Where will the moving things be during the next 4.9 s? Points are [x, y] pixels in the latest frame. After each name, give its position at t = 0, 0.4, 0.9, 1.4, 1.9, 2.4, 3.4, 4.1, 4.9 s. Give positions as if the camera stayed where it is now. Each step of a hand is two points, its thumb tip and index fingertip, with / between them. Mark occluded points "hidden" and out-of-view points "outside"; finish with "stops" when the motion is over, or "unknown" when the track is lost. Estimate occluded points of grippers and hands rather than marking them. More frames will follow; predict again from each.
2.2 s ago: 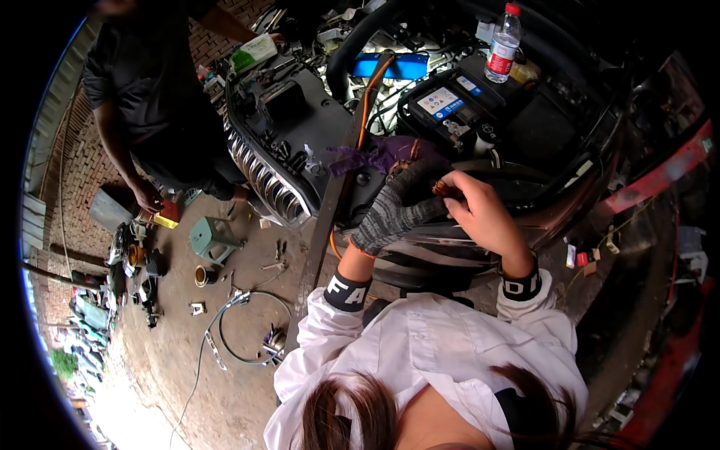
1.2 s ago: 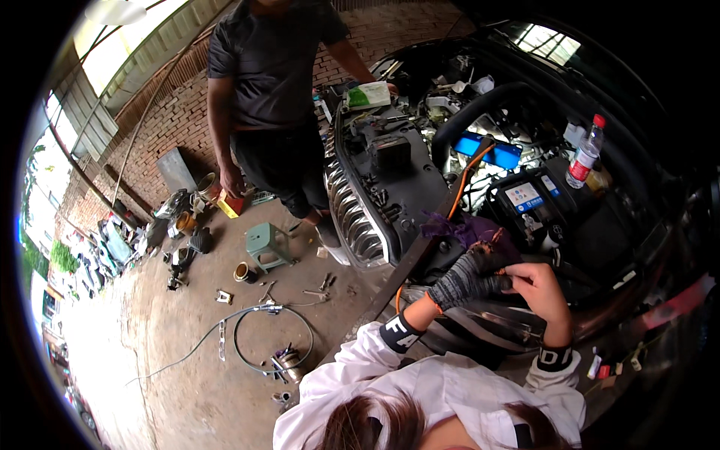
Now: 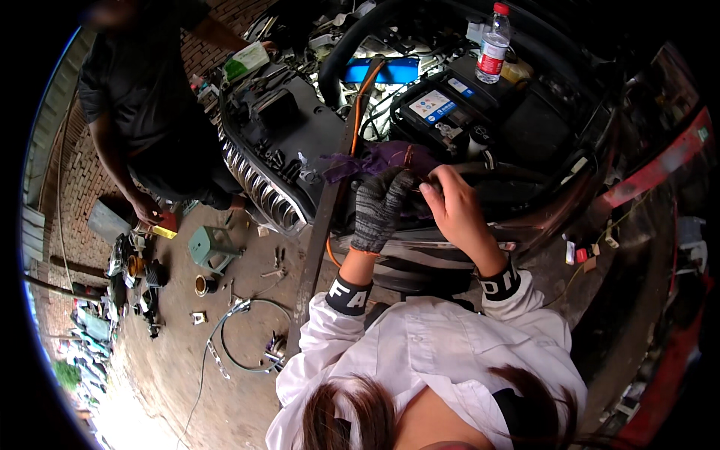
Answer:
small bundle of copper wire: hidden hidden hidden hidden [435, 192] [433, 198] [431, 155] [418, 167] [422, 164]
left hand: [409, 181]/[411, 176] [418, 189]/[413, 168] [420, 204]/[421, 173] [427, 206]/[423, 179] [420, 208]/[424, 180] [417, 215]/[422, 185] [420, 194]/[421, 181] [419, 184]/[415, 168] [415, 201]/[388, 167]
right hand: [424, 185]/[434, 181] [426, 177]/[433, 195] [428, 183]/[441, 195] [432, 181]/[439, 194] [424, 206]/[440, 192] [425, 211]/[437, 198] [439, 162]/[453, 165] [427, 166]/[426, 180] [435, 156]/[423, 168]

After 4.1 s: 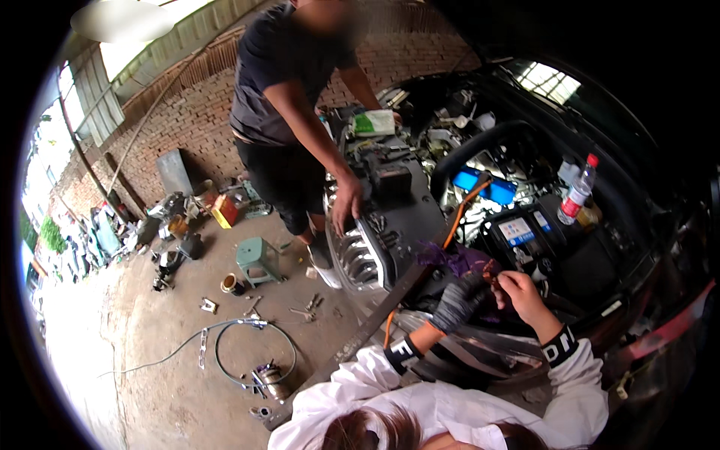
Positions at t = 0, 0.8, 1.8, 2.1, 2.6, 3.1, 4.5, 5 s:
copper-wound motor armature: [477, 281] [466, 285] [479, 235] [464, 225] [463, 228] [476, 238] [472, 244] [476, 245]
small bundle of copper wire: [492, 277] [497, 274] [542, 207] [544, 175] [501, 272] [564, 210] [516, 218] [502, 247]
left hand: [486, 291]/[488, 277] [475, 304]/[464, 269] [496, 247]/[480, 222] [495, 236]/[455, 213] [491, 246]/[455, 213] [481, 243]/[479, 226] [490, 267]/[467, 230] [496, 266]/[474, 229]
right hand: [499, 278]/[493, 289] [509, 272]/[496, 278] [557, 207]/[532, 204] [555, 180]/[546, 185] [512, 270]/[520, 266] [565, 215]/[549, 221] [528, 225]/[526, 226] [517, 248]/[519, 243]

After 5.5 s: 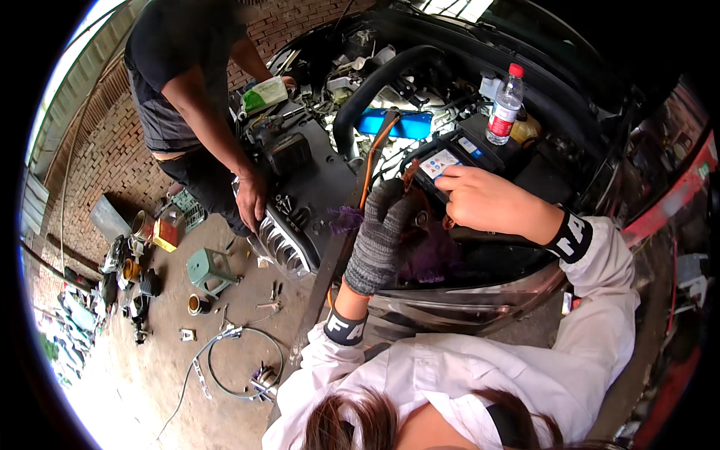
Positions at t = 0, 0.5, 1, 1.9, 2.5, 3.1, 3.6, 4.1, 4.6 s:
copper-wound motor armature: [405, 210] [387, 195] [377, 199] [393, 214] [387, 219] [377, 212] [406, 233] [430, 234] [403, 216]
small bundle of copper wire: [448, 222] [412, 200] [398, 181] [427, 171] [438, 210] [466, 160] [482, 169] [498, 179] [485, 176]
left hand: [421, 235]/[415, 195] [413, 205]/[376, 184] [400, 202]/[379, 185] [418, 240]/[378, 193] [416, 252]/[373, 190] [405, 220]/[377, 197] [434, 255]/[396, 209] [452, 259]/[425, 213] [432, 231]/[389, 203]
right hand: [458, 218]/[463, 214] [426, 208]/[424, 204] [412, 177]/[406, 176] [433, 169]/[438, 165] [446, 195]/[440, 200] [484, 166]/[465, 160] [474, 203]/[474, 200] [513, 187]/[499, 180] [504, 177]/[497, 168]

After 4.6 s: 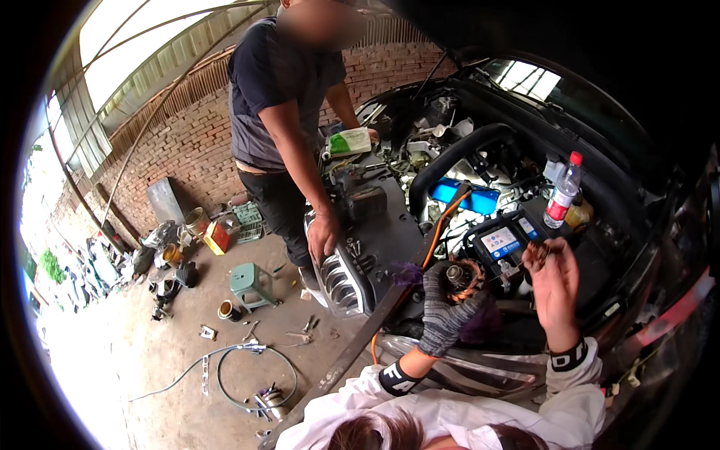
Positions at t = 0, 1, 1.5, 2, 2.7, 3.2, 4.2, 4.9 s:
copper-wound motor armature: [461, 278] [453, 284] [456, 286] [483, 311] [464, 309] [467, 309] [468, 289] [468, 294]
small bundle of copper wire: [537, 252] [509, 272] [517, 264] [551, 237] [507, 319] [507, 273] [543, 267] [513, 334]
left hand: [483, 295]/[452, 265] [487, 304]/[438, 260] [482, 298]/[442, 271] [494, 331]/[486, 299] [475, 335]/[466, 294] [475, 337]/[467, 290] [490, 312]/[459, 266] [490, 325]/[461, 268]
right hand: [551, 255]/[548, 247] [528, 271]/[515, 264] [532, 271]/[518, 262] [563, 246]/[548, 241] [518, 315]/[519, 308] [521, 270]/[506, 268] [555, 273]/[547, 273] [522, 329]/[519, 320]

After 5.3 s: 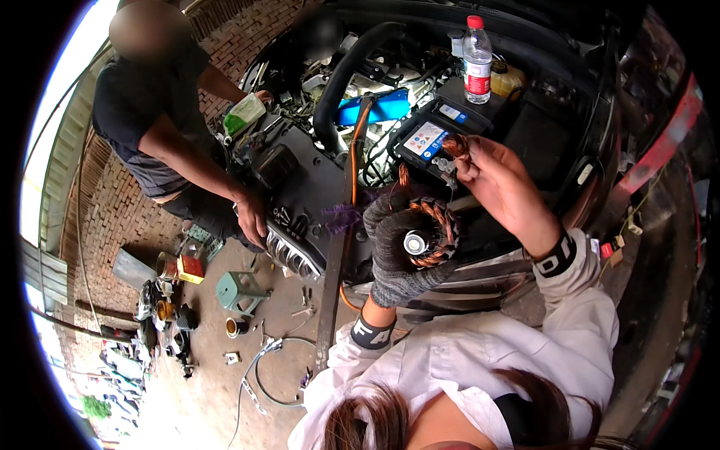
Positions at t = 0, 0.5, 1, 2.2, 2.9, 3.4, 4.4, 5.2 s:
copper-wound motor armature: [423, 234] [409, 208] [386, 205] [402, 216] [399, 221] [393, 203] [375, 222] [377, 221]
small bundle of copper wire: [454, 146] [474, 128] [457, 202] [438, 194] [464, 219] [450, 164] [437, 231] [416, 223]
left hand: [455, 265]/[416, 208] [446, 224]/[395, 191] [422, 216]/[373, 186] [431, 219]/[389, 203] [406, 235]/[402, 191] [423, 226]/[383, 184] [411, 231]/[367, 208] [409, 229]/[365, 209]
right hand: [474, 147]/[452, 152] [487, 136]/[486, 136] [469, 201]/[470, 193] [443, 198]/[452, 198] [474, 212]/[454, 214] [470, 162]/[457, 167] [446, 238]/[443, 225] [430, 225]/[425, 206]

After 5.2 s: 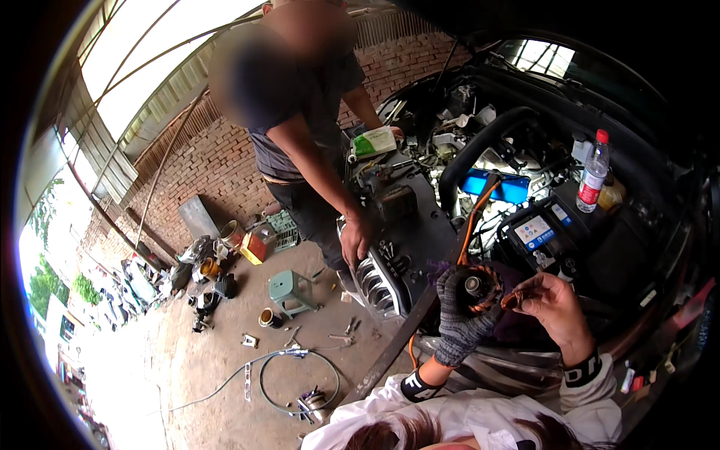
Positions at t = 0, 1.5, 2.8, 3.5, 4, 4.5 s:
copper-wound motor armature: [478, 288] [496, 297] [500, 287] [491, 290] [498, 296] [506, 306]
small bundle of copper wire: [511, 300] [522, 246] [538, 298] [532, 285] [538, 325] [556, 278]
left hand: [501, 304]/[473, 274] [516, 323]/[485, 271] [518, 303]/[493, 272] [512, 306]/[489, 272] [507, 326]/[497, 278] [519, 339]/[510, 281]
right hand: [522, 306]/[523, 289] [531, 251]/[537, 244] [546, 306]/[548, 292] [531, 297]/[538, 288] [547, 320]/[544, 309] [572, 282]/[564, 271]

